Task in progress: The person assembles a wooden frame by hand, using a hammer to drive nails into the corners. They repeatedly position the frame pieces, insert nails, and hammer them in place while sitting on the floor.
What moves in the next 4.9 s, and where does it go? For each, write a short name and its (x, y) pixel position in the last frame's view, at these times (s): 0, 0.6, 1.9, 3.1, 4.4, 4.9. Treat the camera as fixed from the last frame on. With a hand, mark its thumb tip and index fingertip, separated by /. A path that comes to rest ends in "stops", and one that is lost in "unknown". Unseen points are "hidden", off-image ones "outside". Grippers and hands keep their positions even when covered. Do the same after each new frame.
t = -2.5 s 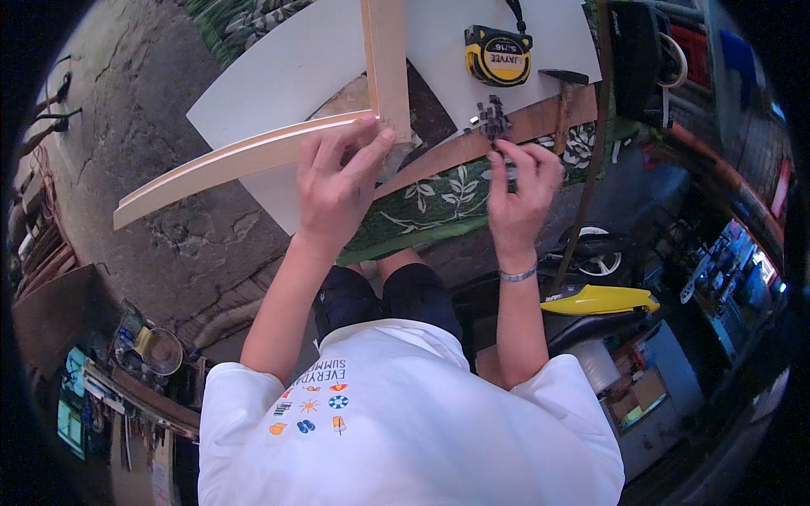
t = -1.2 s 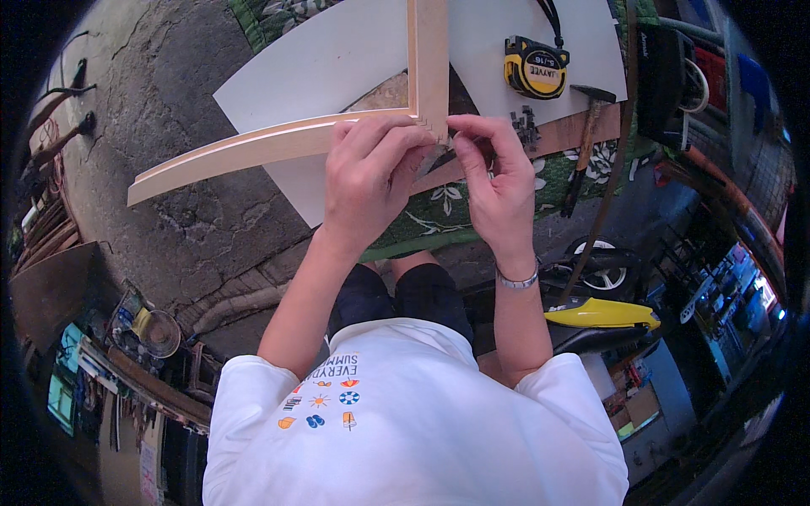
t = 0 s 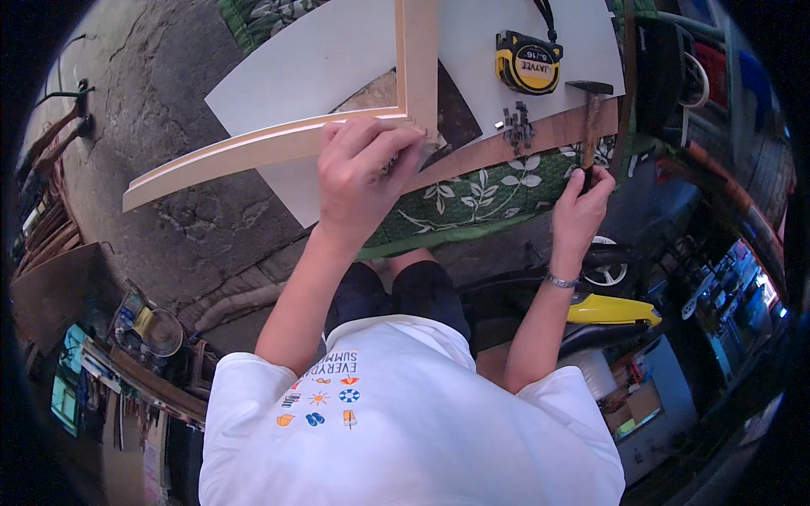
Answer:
wooden-handled hammer: (591, 126) (605, 189) (491, 188) (520, 204) (570, 233) (508, 186)
right hand: (574, 165)/(590, 168) (545, 217)/(539, 212) (482, 234)/(491, 223) (501, 244)/(507, 234) (490, 238)/(496, 231) (496, 223)/(502, 220)

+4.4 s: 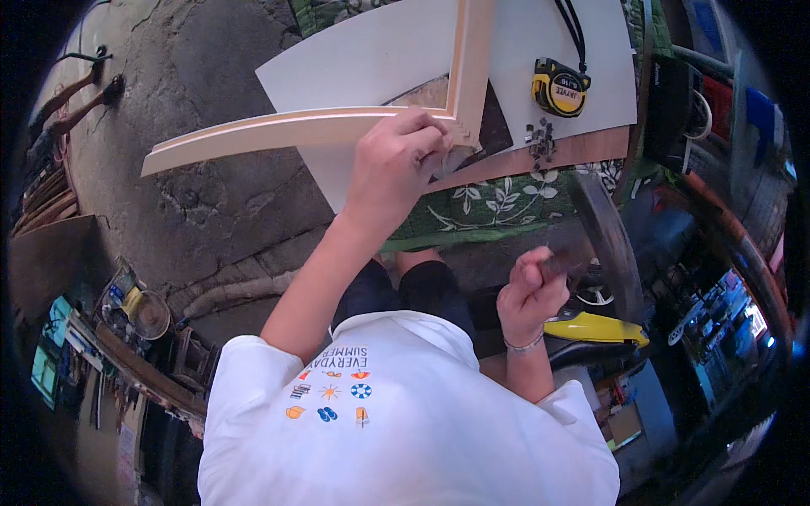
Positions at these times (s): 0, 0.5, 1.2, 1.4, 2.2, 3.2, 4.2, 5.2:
wooden-handled hammer: (585, 243) (530, 201) (598, 162) (598, 162) (598, 162) (598, 162) (598, 162) (612, 170)
small metal V-nail: hidden hidden (530, 173) (510, 172) (475, 161) (467, 155) (453, 130) (457, 129)
left hand: (443, 146)/(438, 145) (440, 153)/(448, 142) (443, 156)/(448, 145) (458, 172)/(456, 158) (465, 168)/(466, 154) (454, 164)/(456, 149) (431, 142)/(443, 127) (441, 144)/(449, 132)
right hand: (509, 247)/(514, 242) (512, 236)/(517, 234) (526, 179)/(538, 177) (505, 176)/(520, 174) (464, 173)/(479, 163) (471, 159)/(476, 151) (470, 155)/(471, 142) (586, 195)/(597, 194)

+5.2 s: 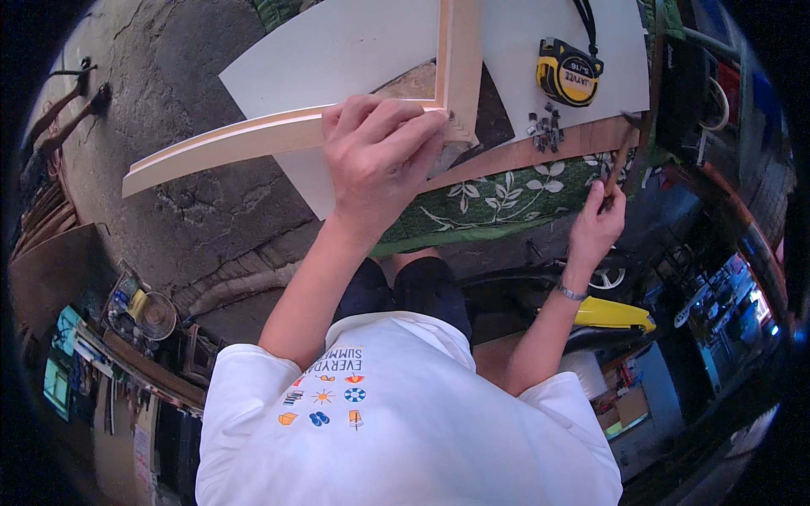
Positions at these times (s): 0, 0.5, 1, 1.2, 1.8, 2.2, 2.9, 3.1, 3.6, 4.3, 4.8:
wooden-handled hammer: (623, 154) (556, 187) (510, 180) (504, 174) (513, 185) (507, 183) (493, 175) (571, 207) (525, 184) (609, 277) (607, 220)
right hand: (595, 182)/(607, 179) (517, 232)/(519, 217) (495, 230)/(503, 210) (493, 227)/(506, 206) (495, 232)/(508, 211) (495, 235)/(509, 212) (497, 233)/(509, 209) (509, 241)/(518, 218) (502, 238)/(511, 213) (528, 269)/(529, 241) (511, 243)/(521, 224)

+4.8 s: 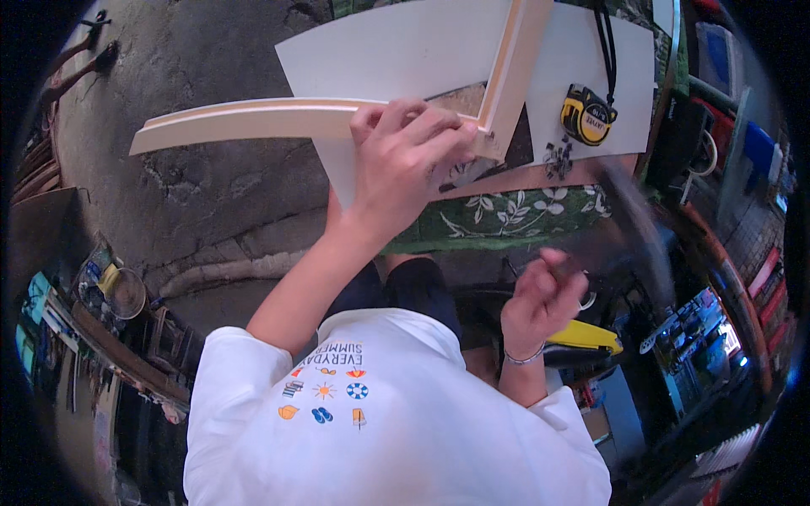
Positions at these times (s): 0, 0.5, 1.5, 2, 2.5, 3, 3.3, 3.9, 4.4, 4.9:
L-shaped wooden frame section: (473, 121) (471, 125) (470, 123) (467, 126) (455, 128) (469, 126) stops
wooden-handled hammer: (605, 243) (535, 193) (516, 186) (609, 207) (603, 183) stops
small metal V-nail: hidden hidden hidden hidden (541, 173) (497, 160) (500, 154) (496, 160) (496, 156) (492, 152)
left hand: (463, 160)/(469, 137) (462, 158)/(468, 134) (462, 157)/(468, 132) (447, 161)/(487, 132) (436, 166)/(474, 144) (483, 168)/(486, 154) (482, 163)/(493, 148) (483, 167)/(486, 156) (471, 161)/(481, 152) (476, 160)/(485, 149)
right hand: (518, 255)/(527, 239) (515, 245)/(516, 243) (509, 234)/(511, 235) (569, 227)/(567, 227) (538, 181)/(550, 182) (491, 169)/(511, 166) (486, 164)/(509, 158) (493, 167)/(503, 157) (500, 169)/(508, 159) (494, 162)/(501, 150)

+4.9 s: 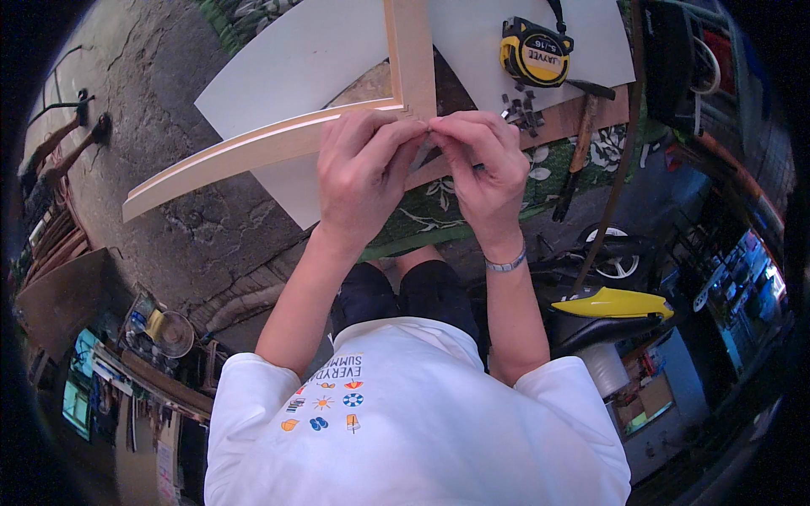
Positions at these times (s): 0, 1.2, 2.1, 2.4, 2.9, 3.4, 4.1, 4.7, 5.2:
wooden-handled hammer: (586, 128) (627, 185) (501, 191) (495, 183) (555, 206) (494, 183) (523, 194) (623, 287) (508, 171)
left hand: (417, 141)/(417, 127) (421, 144)/(420, 135) (426, 155)/(424, 137) (425, 151)/(427, 132) (424, 147)/(429, 130) (426, 151)/(428, 133) (420, 153)/(419, 133) (403, 156)/(416, 133) (403, 153)/(419, 132)
right hand: (437, 138)/(437, 123) (578, 214)/(567, 211) (496, 241)/(498, 237) (495, 237)/(501, 229) (514, 246)/(514, 241) (503, 241)/(505, 231) (507, 243)/(511, 234) (531, 260)/(527, 255) (510, 232)/(518, 231)

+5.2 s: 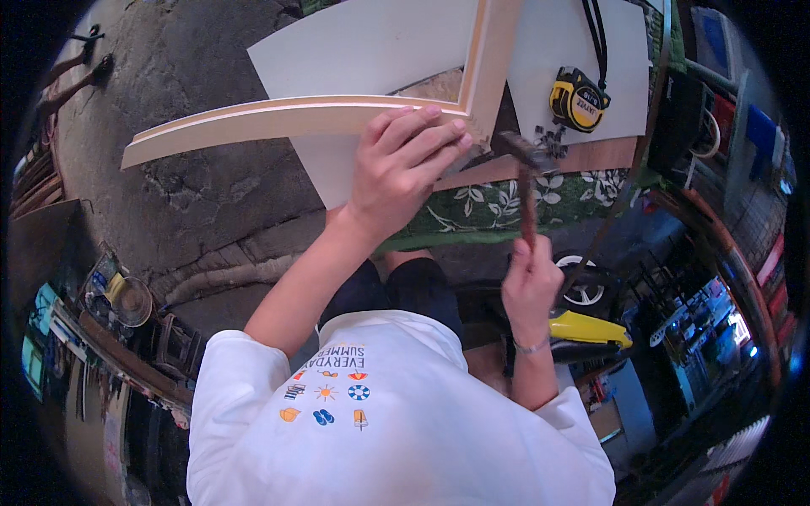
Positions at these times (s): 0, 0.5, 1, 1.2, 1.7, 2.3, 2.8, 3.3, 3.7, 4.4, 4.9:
L-shaped wooden frame section: (456, 111) (451, 111) (452, 110) (451, 110) (449, 111) (433, 113) outside (54, 168) (62, 173) hidden hidden
wooden-handled hammer: (526, 190) (619, 291) (550, 204) (504, 189) (504, 191) (592, 166) (604, 176) (604, 176) (604, 176) (604, 176) hidden
left hand: (441, 155)/(463, 139) (440, 157)/(463, 140) (440, 159)/(462, 139) (440, 156)/(462, 136) (438, 156)/(462, 136) (422, 140)/(449, 107) (307, 236)/(220, 73) unknown
right hand: (522, 244)/(526, 244) (530, 262)/(529, 261) (513, 247)/(516, 250) (501, 238)/(504, 242) (498, 236)/(504, 238) (573, 201)/(582, 202) (648, 226)/(701, 201) (255, 295)/(221, 264) (135, 288)/(126, 262) unknown

